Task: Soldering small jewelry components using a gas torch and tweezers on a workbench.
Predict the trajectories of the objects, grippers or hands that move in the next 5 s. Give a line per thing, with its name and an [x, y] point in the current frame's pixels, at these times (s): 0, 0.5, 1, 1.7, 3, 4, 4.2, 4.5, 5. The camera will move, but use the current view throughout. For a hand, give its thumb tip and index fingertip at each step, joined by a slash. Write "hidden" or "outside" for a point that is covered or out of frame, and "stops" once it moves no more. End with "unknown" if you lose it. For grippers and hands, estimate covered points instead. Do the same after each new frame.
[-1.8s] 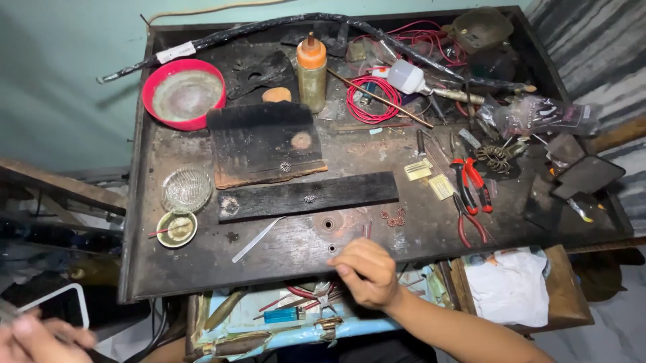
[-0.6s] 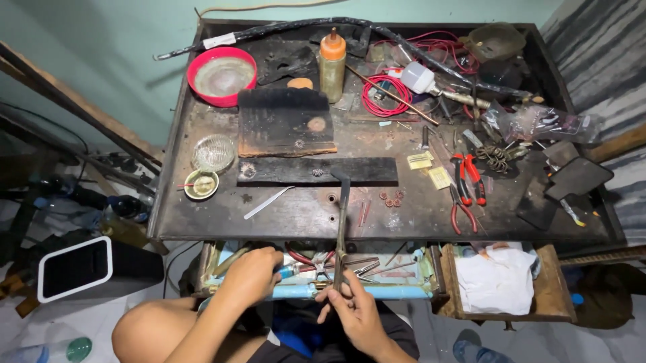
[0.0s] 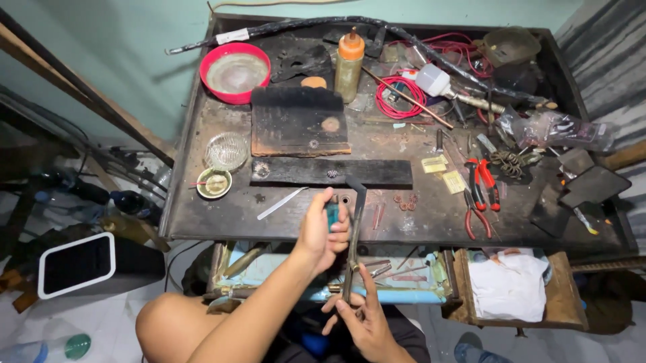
gas torch with bent nozzle: [352, 252] [345, 256] [334, 251] [292, 235] [284, 240] [307, 239] stops
blue lighter: [332, 213] [336, 210] hidden hidden hidden [268, 272] stops
metal tweezers: [281, 203] [281, 203] [281, 203] [281, 203] hidden [368, 186] [369, 190] [363, 189] [358, 189]
left hand: [331, 191]/[338, 220] [331, 194]/[345, 214] [316, 263]/[308, 255] [285, 265]/[284, 247] [284, 273]/[279, 263] [303, 265]/[303, 256] stops
right hand: [341, 306]/[363, 265] [333, 307]/[358, 263] [320, 303]/[344, 257] [292, 261]/[285, 238] [297, 269]/[288, 261] [371, 192]/[372, 192] [372, 196]/[371, 195] [371, 198]/[372, 201] [364, 197]/[365, 196]

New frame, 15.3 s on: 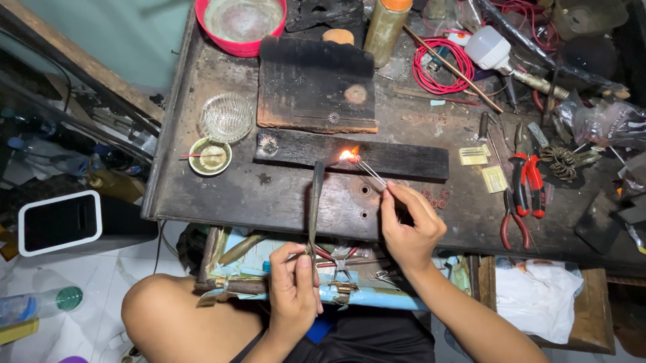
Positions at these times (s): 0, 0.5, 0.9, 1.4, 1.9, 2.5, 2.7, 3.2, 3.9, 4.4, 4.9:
gas torch with bent nozzle: [313, 228] [317, 226] [316, 226] [317, 226] [315, 225] [313, 223] [316, 224] [315, 223] [83, 135] hidden hidden
metal tweezers: [381, 180] [380, 180] [380, 181] [385, 182] [381, 182] [377, 178] [378, 180] [379, 180] [387, 181] [381, 180] [357, 194]
left hand: [304, 262]/[306, 252] [307, 259]/[310, 249] [307, 261]/[309, 250] [307, 259]/[310, 248] [305, 257]/[309, 247] [303, 256]/[305, 247] [304, 256]/[308, 246] [304, 256]/[307, 245] [68, 129]/[62, 112] [120, 158]/[128, 148] [370, 222]/[365, 211]
right hand: [390, 192]/[388, 188] [389, 192]/[387, 188] [390, 192]/[388, 188] [394, 191]/[393, 188] [392, 192]/[391, 189] [390, 189]/[388, 189] [389, 190]/[388, 188] [390, 192]/[388, 189] [395, 193]/[397, 193] [386, 196]/[394, 200] [370, 216]/[370, 224]

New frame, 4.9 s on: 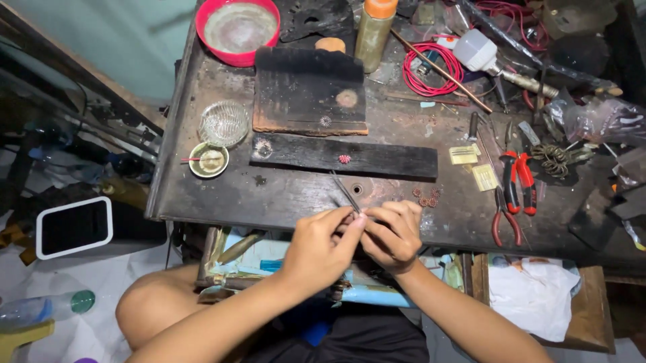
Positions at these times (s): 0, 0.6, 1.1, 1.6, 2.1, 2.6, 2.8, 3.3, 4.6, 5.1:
metal tweezers: [348, 196] [306, 144] [314, 146] [316, 147] [319, 155] [335, 182] [334, 185] [335, 184] [379, 189] [399, 197]
small coiled metal jewelry piece: [344, 158] [344, 158] [344, 158] [344, 159] [347, 145] [348, 160] [347, 163] [347, 161] [370, 165] [373, 181]
left hand: [360, 222]/[356, 212] [292, 146]/[304, 144] [303, 143]/[309, 143] [302, 144]/[309, 146] [307, 161]/[313, 156] [330, 194]/[330, 188] [328, 198]/[328, 192] [333, 202]/[331, 199] [386, 211]/[385, 225] [417, 211]/[413, 228]
right hand: [361, 217]/[361, 225] [356, 219]/[359, 214] [357, 214]/[359, 218] [356, 212]/[359, 218] [361, 213]/[364, 214] [364, 210]/[360, 211] [364, 214]/[360, 214] [360, 216]/[357, 212] [387, 203]/[385, 202] [415, 203]/[411, 199]

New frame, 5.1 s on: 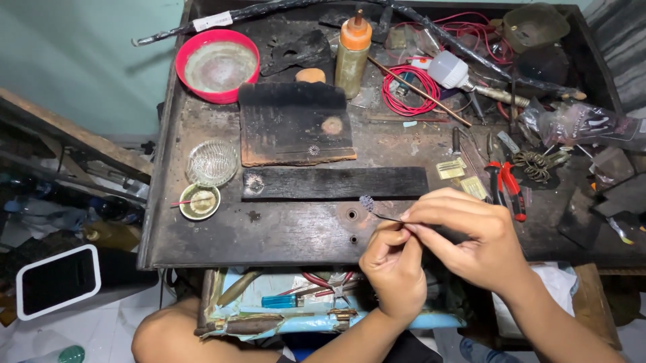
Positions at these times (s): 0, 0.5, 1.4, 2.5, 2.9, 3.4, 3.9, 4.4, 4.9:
metal tweezers: [395, 219] [389, 220] [301, 180] [307, 183] [310, 185] [310, 189] [311, 184] [316, 191] [314, 189]
small coiled metal jewelry piece: [366, 203] [360, 205] [331, 175] [334, 183] stops
left hand: [413, 229]/[411, 246] [410, 228]/[406, 243] [284, 186]/[291, 187] [291, 185]/[297, 185] [298, 188]/[302, 188] [298, 195]/[303, 195] stops
right hand: [411, 225]/[407, 222] [406, 225]/[400, 223] [386, 237]/[404, 258] stops

